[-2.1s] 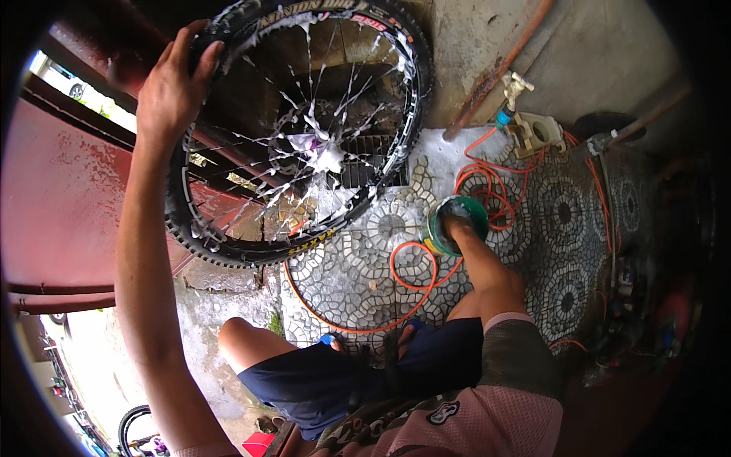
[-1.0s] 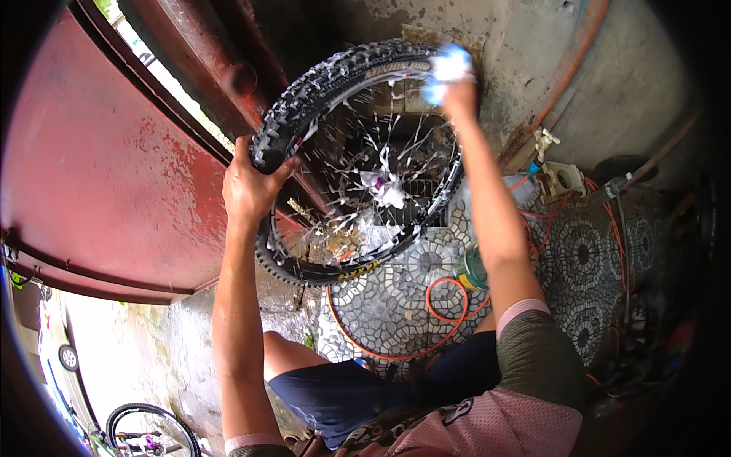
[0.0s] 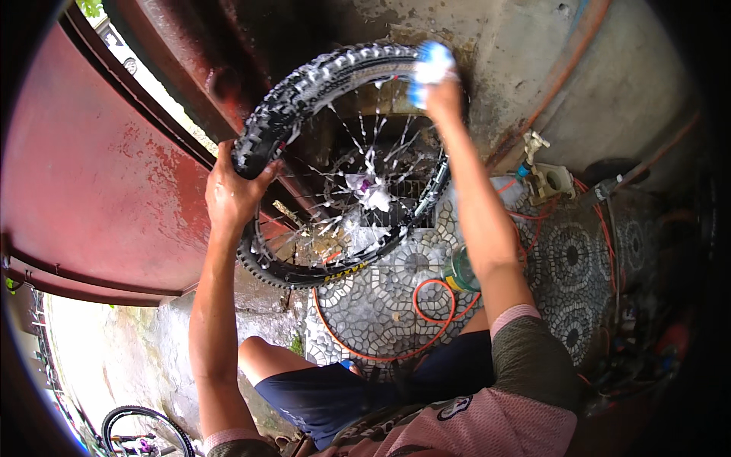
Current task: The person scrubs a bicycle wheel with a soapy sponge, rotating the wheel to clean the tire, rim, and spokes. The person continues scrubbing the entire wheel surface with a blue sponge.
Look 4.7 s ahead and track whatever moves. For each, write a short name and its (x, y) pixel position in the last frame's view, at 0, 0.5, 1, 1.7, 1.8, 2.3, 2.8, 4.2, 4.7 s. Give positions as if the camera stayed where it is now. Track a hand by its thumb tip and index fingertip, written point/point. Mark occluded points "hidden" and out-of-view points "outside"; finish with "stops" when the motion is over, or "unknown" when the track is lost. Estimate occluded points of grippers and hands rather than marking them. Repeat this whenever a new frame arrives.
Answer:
bicycle wheel with knobby black tire: (348, 169) (354, 168) (340, 179) (351, 173) (345, 176) (343, 178) (341, 185) (324, 199) (324, 198)
blue soapy scrub brush: (431, 72) (440, 85) (421, 88) (305, 93) (363, 68) (373, 58) (393, 45) (225, 160) (240, 145)
left hand: (276, 164)/(234, 143) (277, 164)/(236, 143) (259, 179)/(222, 165) (265, 172)/(228, 156) (263, 176)/(225, 158) (277, 169)/(235, 151) (298, 158)/(257, 141) (248, 216)/(216, 207) (247, 217)/(214, 207)
right hand: (415, 68)/(419, 61) (425, 84)/(435, 73) (410, 89)/(421, 79) (306, 104)/(320, 76) (349, 76)/(363, 65) (365, 71)/(365, 50) (374, 46)/(381, 35) (229, 166)/(224, 150) (253, 132)/(256, 121)

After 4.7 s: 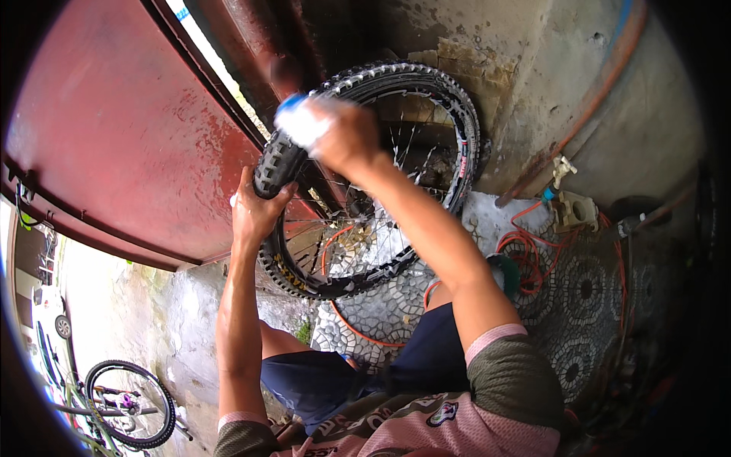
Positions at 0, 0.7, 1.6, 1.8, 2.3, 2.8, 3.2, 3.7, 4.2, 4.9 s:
bicycle wheel with knobby black tire: (369, 183) (375, 183) (379, 177) (370, 181) (390, 169) (385, 168) (366, 183) stops
blue soapy scrub brush: (300, 118) (436, 80) (471, 81) (416, 87) (488, 130) (478, 181) (424, 93) (416, 91) (420, 79) (380, 80)
left hand: (294, 185)/(263, 171) (297, 181)/(264, 164) (300, 177)/(270, 162) (290, 184)/(260, 167) (300, 171)/(275, 158) (297, 173)/(271, 160) (283, 193)/(257, 182) (290, 188)/(256, 172) (299, 182)/(266, 167) (302, 181)/(270, 162)
right hand: (315, 108)/(319, 99) (422, 91)/(425, 78) (448, 84)/(450, 74) (409, 103)/(413, 84) (481, 137)/(485, 116) (471, 176)/(481, 166) (412, 94)/(427, 85) (399, 90)/(414, 84) (402, 84)/(413, 79) (356, 90)/(373, 78)

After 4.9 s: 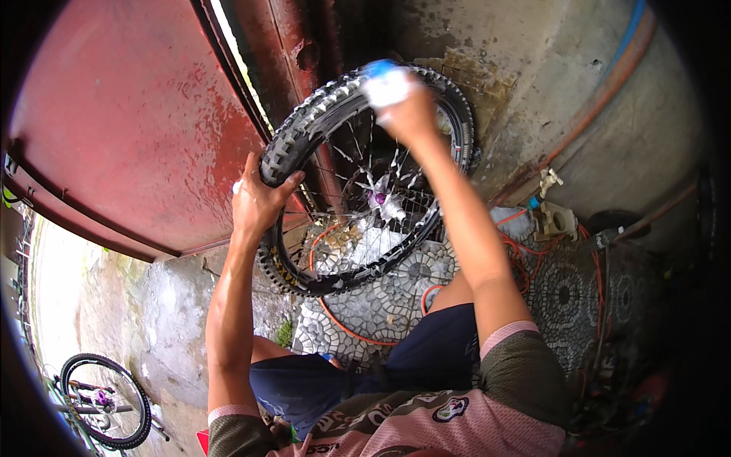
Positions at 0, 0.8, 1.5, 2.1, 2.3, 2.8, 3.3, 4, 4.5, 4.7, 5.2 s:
bicycle wheel with knobby black tire: (369, 185) (373, 180) (415, 160) (371, 182) (371, 178) (364, 182) (374, 176) (373, 177) (369, 180) (390, 168) (390, 170)
blue soapy scrub brush: (386, 85) (498, 246) (464, 180) (397, 80) (327, 112) (386, 95) (438, 86) (330, 115) (386, 92) (488, 128) (483, 127)
left hand: (302, 176)/(267, 155) (291, 220)/(256, 197) (351, 106)/(326, 66) (306, 152)/(268, 139) (308, 154)/(271, 142) (301, 158)/(264, 145) (313, 150)/(276, 138) (311, 153)/(275, 142) (301, 155)/(266, 147) (322, 143)/(286, 131) (320, 143)/(285, 132)
right hand: (362, 92)/(378, 82) (491, 244)/(495, 243) (491, 270)/(492, 261) (392, 79)/(397, 82) (320, 125)/(336, 105) (371, 100)/(386, 94) (420, 79)/(431, 82) (321, 130)/(338, 106) (383, 109)/(397, 86) (482, 114)/(482, 113) (475, 114)/(479, 105)

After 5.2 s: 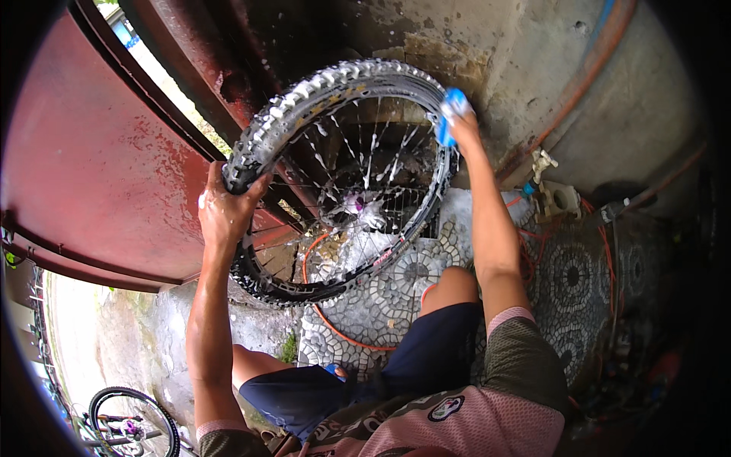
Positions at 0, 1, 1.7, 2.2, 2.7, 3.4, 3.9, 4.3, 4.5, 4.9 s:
bicycle wheel with knobby black tire: (346, 189) (337, 201) (323, 195) (330, 197) (329, 201) (327, 204) (328, 200) (324, 202) (344, 187) (337, 198)
blue soapy scrub brush: (451, 115) (335, 112) (422, 134) (351, 95) (364, 76) (262, 142) (329, 61) (273, 84) (413, 53) (388, 58)
left hand: (265, 176)/(232, 170) (260, 191)/(222, 182) (246, 194)/(218, 190) (257, 187)/(221, 178) (267, 183)/(228, 173) (260, 190)/(226, 185) (258, 191)/(217, 179) (257, 190)/(221, 186) (274, 174)/(238, 167) (266, 184)/(229, 179)
right hand: (440, 103)/(444, 92) (343, 124)/(349, 102) (412, 137)/(425, 128) (341, 116)/(359, 101) (360, 89)/(363, 74) (267, 145)/(268, 128) (337, 79)/(330, 52) (301, 78)/(293, 56) (397, 47)/(402, 36) (370, 69)/(372, 49)

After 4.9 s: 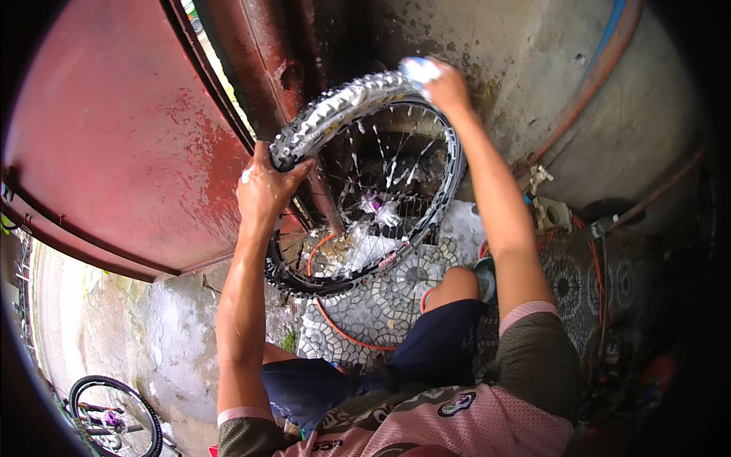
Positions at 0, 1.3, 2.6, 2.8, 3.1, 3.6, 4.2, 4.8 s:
blue soapy scrub brush: (419, 73) (360, 72) (352, 82) (373, 69) (310, 97) (353, 72) (437, 87) (450, 80)
left hand: (304, 169)/(266, 160) (295, 182)/(255, 166) (314, 159)/(273, 150) (317, 155)/(274, 146) (311, 161)/(268, 152) (313, 160)/(270, 152) stops
right hand: (403, 81)/(405, 63) (363, 84)/(356, 65) (364, 93)/(357, 77) (376, 75)/(377, 73) (334, 96)/(334, 86) (367, 77)/(359, 61) (435, 77)/(441, 65) (441, 71)/(452, 68)

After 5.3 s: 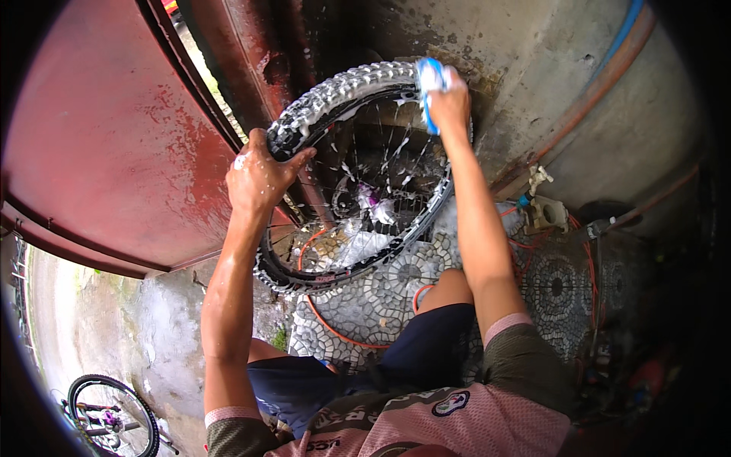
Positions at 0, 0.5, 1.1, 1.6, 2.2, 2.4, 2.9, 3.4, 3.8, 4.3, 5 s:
bicycle wheel with knobby black tire: (362, 182) (363, 178) (348, 200) (360, 196) (370, 184) (376, 180) (379, 177) (374, 176) (377, 178) (379, 182) (359, 190)
blue soapy scrub brush: (431, 90) (382, 33) (401, 75) (423, 27) (404, 57) (414, 47) (440, 56) (458, 90) (464, 104) (395, 40) (389, 65)
left hand: (314, 151)/(269, 144) (321, 144)/(275, 136) (341, 144)/(292, 124) (350, 144)/(299, 123) (326, 149)/(280, 138) (324, 149)/(279, 142) (323, 149)/(279, 143) (326, 147)/(280, 143) (325, 147)/(280, 142) (336, 141)/(289, 130) (297, 229)/(255, 207)
right hand: (429, 68)/(437, 66) (395, 39)/(404, 25) (394, 61)/(397, 45) (406, 41)/(408, 26) (409, 51)/(415, 49) (420, 46)/(425, 40) (445, 54)/(452, 44) (465, 70)/(475, 69) (464, 84)/(473, 81) (415, 39)/(423, 34) (395, 68)/(400, 55)

